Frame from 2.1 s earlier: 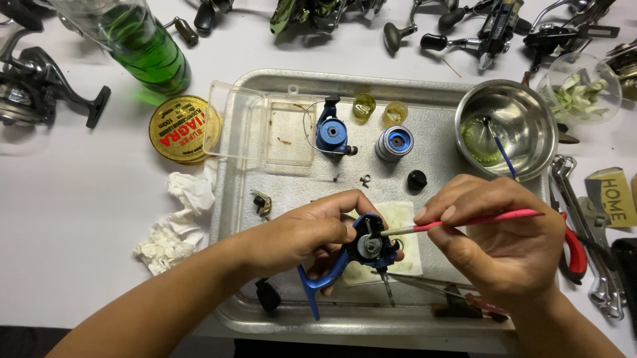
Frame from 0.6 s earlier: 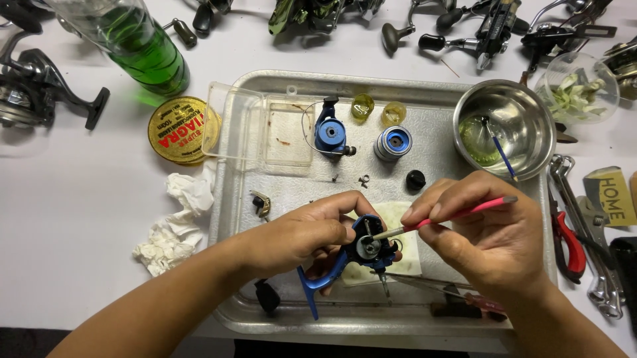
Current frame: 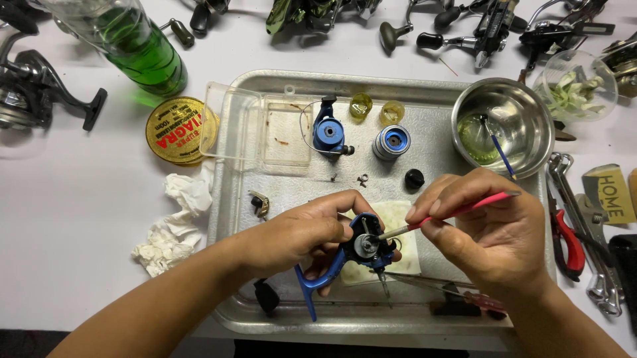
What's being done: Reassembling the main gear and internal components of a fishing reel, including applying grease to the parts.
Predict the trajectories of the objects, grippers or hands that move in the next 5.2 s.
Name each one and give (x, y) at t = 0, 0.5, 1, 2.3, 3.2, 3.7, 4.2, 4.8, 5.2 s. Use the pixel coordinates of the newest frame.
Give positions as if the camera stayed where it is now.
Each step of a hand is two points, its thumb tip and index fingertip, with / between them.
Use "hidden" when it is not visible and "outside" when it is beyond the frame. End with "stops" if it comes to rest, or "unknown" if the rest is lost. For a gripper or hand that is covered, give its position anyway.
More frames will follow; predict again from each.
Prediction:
red-handled paintbrush: (446, 214) (455, 220) (457, 221) (450, 204) (471, 186) (537, 121) (322, 64) (311, 94) (322, 97)
blue fishing reel body: (358, 248) (358, 247) (358, 247) (358, 250) (358, 250) (357, 251) (355, 248) (353, 243) (343, 216)
left hand: (352, 233)/(368, 231) (354, 232)/(368, 229) (353, 231)/(368, 227) (352, 234)/(366, 233) (356, 232)/(373, 231) (345, 234)/(368, 230) (343, 235)/(365, 230) (340, 232)/(362, 226) (335, 205)/(352, 201)
right hand: (424, 226)/(437, 217) (431, 231)/(443, 224) (429, 231)/(442, 224) (434, 217)/(448, 203) (459, 195)/(474, 174) (523, 140)/(533, 108) (329, 74)/(331, 72) (315, 89)/(315, 86) (362, 27)/(362, 19)

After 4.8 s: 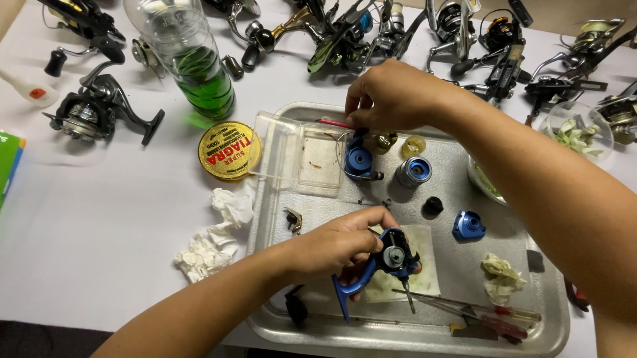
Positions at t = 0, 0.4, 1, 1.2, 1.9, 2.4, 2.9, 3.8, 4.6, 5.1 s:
blue fishing reel body: (386, 260) (378, 234) (368, 218) (370, 222) (376, 233) (379, 243) (381, 244) (392, 240) stops
teardrop-shaped metal ring plate: (418, 266) (418, 266) (414, 268) (409, 270) (465, 275) (458, 260) (429, 243) (433, 232) (424, 243) (429, 260)
left hand: (375, 249)/(394, 245) (372, 224)/(386, 221) (361, 209)/(374, 201) (363, 215)/(376, 205) (370, 225)/(380, 219) (369, 232)/(384, 229) (373, 232)/(388, 229) (385, 236)/(392, 221) stops
right hand: (352, 122)/(351, 119) (405, 77)/(405, 70) (425, 264)/(425, 263) (420, 267)/(416, 262) (474, 281)/(464, 271) (467, 261)/(466, 254) (442, 247)/(438, 233) (444, 237)/(439, 214) (437, 250)/(440, 239) (443, 267)/(460, 262)

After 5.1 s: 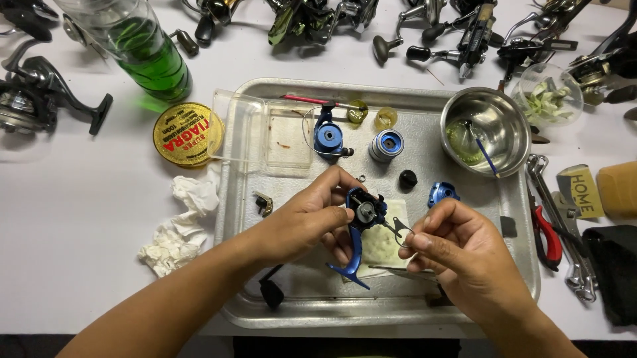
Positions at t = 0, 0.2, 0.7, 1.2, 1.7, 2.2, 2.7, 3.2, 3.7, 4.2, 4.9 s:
blue fishing reel body: (362, 215) (361, 215) (361, 216) (360, 219) (360, 230) (354, 238) (346, 232) (346, 232) (345, 231) (356, 222) (365, 224)
teardrop-shaped metal ring plate: (402, 233) (401, 240) (412, 246) (415, 235) (396, 237) (395, 222) (380, 228) (381, 228) (384, 232) (391, 226) (369, 220)
left hand: (353, 212)/(362, 199) (352, 212)/(361, 199) (353, 211)/(360, 198) (353, 215)/(362, 201) (354, 222)/(372, 204) (372, 223)/(377, 228) (372, 223)/(366, 231) (371, 223)/(368, 233) (369, 221)/(371, 233) (353, 228)/(366, 202) (349, 232)/(377, 206)
right hand: (416, 239)/(433, 233) (408, 261)/(423, 251) (416, 267)/(424, 284) (412, 256)/(420, 263) (399, 265)/(409, 278) (401, 256)/(409, 263) (385, 236)/(389, 227) (385, 232)/(390, 232) (378, 236)/(393, 224) (385, 226)/(400, 219) (369, 223)/(384, 216)

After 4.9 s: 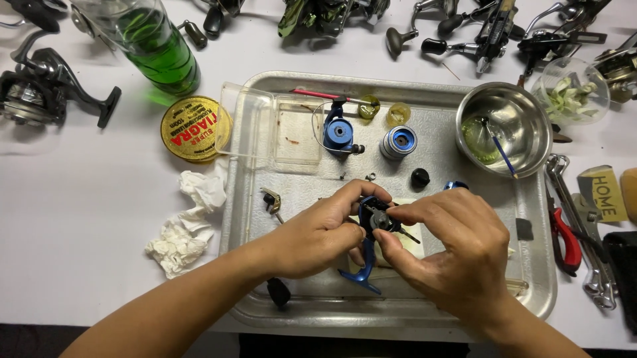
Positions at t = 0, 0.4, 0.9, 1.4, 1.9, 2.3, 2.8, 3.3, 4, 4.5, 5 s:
left hand: (358, 231)/(386, 204) (357, 231)/(386, 201) (359, 231)/(386, 203) (357, 230)/(387, 202) (359, 228)/(387, 202) (362, 226)/(387, 202) (371, 219)/(387, 208) stops
right hand: (379, 223)/(395, 216) (376, 221)/(394, 214) (374, 221)/(389, 212) (376, 219)/(390, 212) (375, 223)/(389, 208) (374, 223)/(388, 208) (373, 226)/(388, 209) (370, 228)/(387, 213) (368, 230)/(385, 216) stops

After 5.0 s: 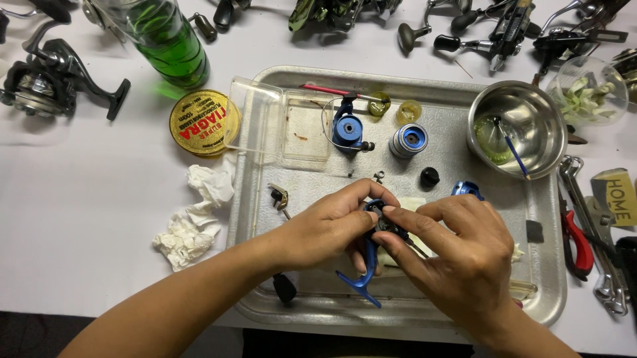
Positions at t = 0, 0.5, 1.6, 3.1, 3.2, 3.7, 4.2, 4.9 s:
blue fishing reel body: (376, 227) (376, 227) (377, 230) (376, 231) (376, 231) (376, 233) (375, 233) (374, 211)
teardrop-shaped metal ring plate: (383, 222) (383, 223) (385, 228) (383, 229) (383, 229) (383, 231) (382, 230) (376, 205)
left hand: (378, 215)/(395, 210) (376, 217)/(394, 212) (378, 226)/(397, 217) (373, 218)/(396, 215) (374, 217)/(397, 216) (374, 217)/(398, 220) (371, 219)/(396, 219) (360, 193)/(385, 191)
right hand: (376, 230)/(391, 211) (375, 230)/(390, 215) (378, 230)/(392, 217) (376, 232)/(390, 221) (377, 232)/(389, 221) (375, 235)/(389, 224) (376, 235)/(388, 224) (402, 230)/(414, 195)

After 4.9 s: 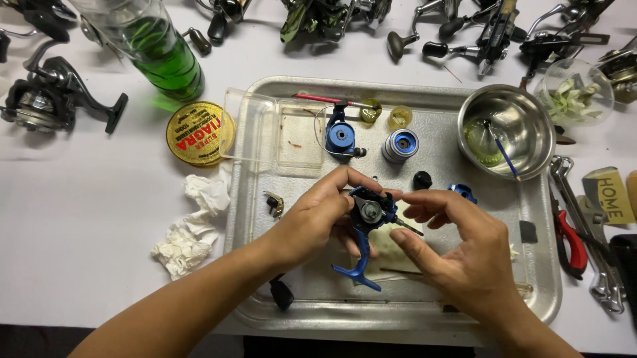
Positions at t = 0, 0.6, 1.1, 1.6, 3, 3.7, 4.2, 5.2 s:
blue fishing reel body: (367, 216) (362, 206) (364, 199) (364, 199) (394, 216) (385, 222) stops
teardrop-shaped metal ring plate: (368, 210) (361, 200) (363, 194) (365, 194) (391, 214) (382, 219) stops
left hand: (353, 198)/(377, 195) (353, 197)/(364, 179) (364, 211)/(371, 176) (356, 205)/(370, 176) (385, 233)/(397, 199) (380, 234)/(384, 207) (374, 229)/(380, 206) (376, 221)/(378, 202)
right hand: (395, 233)/(405, 199) (390, 221)/(388, 198) (391, 225)/(398, 181) (416, 212)/(414, 209) (400, 217)/(410, 216) (393, 225)/(402, 219) (392, 229)/(396, 219) (410, 218)/(413, 208)

